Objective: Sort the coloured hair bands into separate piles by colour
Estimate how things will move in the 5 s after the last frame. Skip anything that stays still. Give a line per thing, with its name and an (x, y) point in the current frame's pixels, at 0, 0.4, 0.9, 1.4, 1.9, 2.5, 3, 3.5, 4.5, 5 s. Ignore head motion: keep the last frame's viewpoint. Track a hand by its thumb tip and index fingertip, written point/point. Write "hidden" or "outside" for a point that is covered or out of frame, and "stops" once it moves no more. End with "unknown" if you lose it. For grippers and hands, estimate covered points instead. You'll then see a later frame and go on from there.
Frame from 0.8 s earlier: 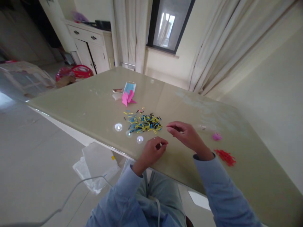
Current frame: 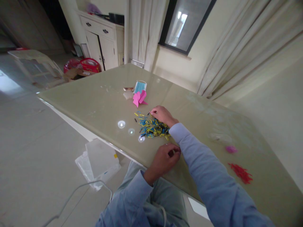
small pink hair band: hidden hidden hidden hidden (152, 116) (157, 117) (176, 128) (215, 157) (223, 167) hidden
left hand: (178, 154)/(182, 153) (177, 153)/(181, 154) (177, 153)/(181, 153) (177, 151)/(180, 151) (177, 151)/(180, 151) (177, 151)/(180, 150) (178, 151)/(179, 150) (179, 151)/(177, 149) (180, 151)/(176, 149) (174, 141)/(171, 138)
right hand: (151, 113)/(151, 115) (151, 112)/(150, 114) (150, 114)/(151, 115) (151, 114)/(149, 115) (152, 116)/(152, 117) (157, 117)/(156, 117) (178, 130)/(177, 126) (217, 162)/(210, 157) (227, 168)/(223, 166) (231, 185)/(226, 182)

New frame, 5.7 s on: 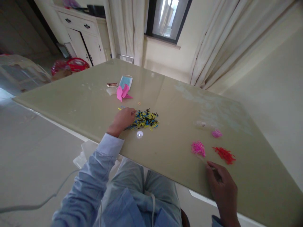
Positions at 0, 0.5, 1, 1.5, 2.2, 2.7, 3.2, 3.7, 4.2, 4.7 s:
small pink hair band: hidden hidden (136, 113) (137, 118) (135, 118) (136, 119) (149, 127) (171, 133) (195, 143) (198, 147)
left hand: (133, 114)/(136, 113) (134, 113)/(136, 112) (134, 113)/(134, 114) (138, 120)/(137, 120) (136, 120)/(135, 120) (136, 120)/(134, 119) (150, 125)/(146, 126) (168, 134)/(168, 133) (197, 143)/(189, 141) (201, 147)/(203, 146)

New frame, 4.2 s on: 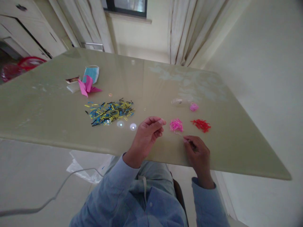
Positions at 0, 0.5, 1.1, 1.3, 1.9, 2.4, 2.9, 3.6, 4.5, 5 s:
small pink hair band: (164, 122) (175, 124) hidden hidden hidden hidden hidden hidden hidden hidden
left hand: (165, 121)/(160, 121) (177, 123)/(180, 122) (142, 129)/(143, 129) (131, 130)/(133, 131) (131, 129)/(134, 130) (131, 128)/(135, 130) (130, 128)/(134, 129) (130, 128)/(134, 129) (130, 128)/(133, 129) (113, 115)/(112, 112)
right hand: (186, 140)/(184, 139) (187, 140)/(185, 140) (186, 140)/(184, 139) (184, 138)/(182, 137) (128, 112)/(126, 109) (120, 107)/(121, 109) (124, 108)/(124, 109) (118, 109)/(119, 110) (119, 112)/(120, 113) (119, 109)/(122, 111)

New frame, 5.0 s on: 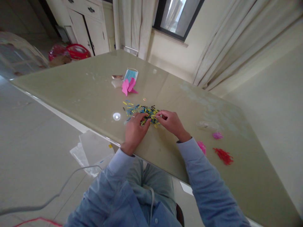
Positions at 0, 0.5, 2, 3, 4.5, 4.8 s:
small pink hair band: hidden (154, 117) (155, 117) (171, 133) (208, 150) (209, 152)
left hand: (150, 120)/(149, 117) (154, 117)/(152, 117) (152, 117)/(153, 117) (171, 132)/(171, 134) (207, 151)/(209, 152) (209, 157)/(210, 158)
right hand: (156, 117)/(156, 118) (155, 116)/(154, 117) (157, 117)/(156, 118) (176, 156)/(173, 157) (191, 167)/(188, 170) (191, 167)/(192, 174)

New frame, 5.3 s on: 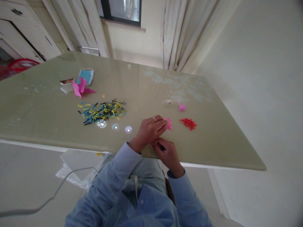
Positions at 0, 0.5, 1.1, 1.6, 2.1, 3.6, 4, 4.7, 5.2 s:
left hand: (166, 124)/(168, 125) (162, 125)/(165, 125) (150, 127)/(153, 128) (136, 132)/(139, 132) (133, 130)/(136, 130) stops
right hand: (153, 143)/(151, 145) (152, 144)/(150, 144) (158, 141)/(155, 141) (158, 140)/(156, 141) (126, 115)/(127, 116) (105, 109)/(106, 109) (111, 107)/(109, 108) (108, 110)/(109, 111) (109, 109)/(108, 109)

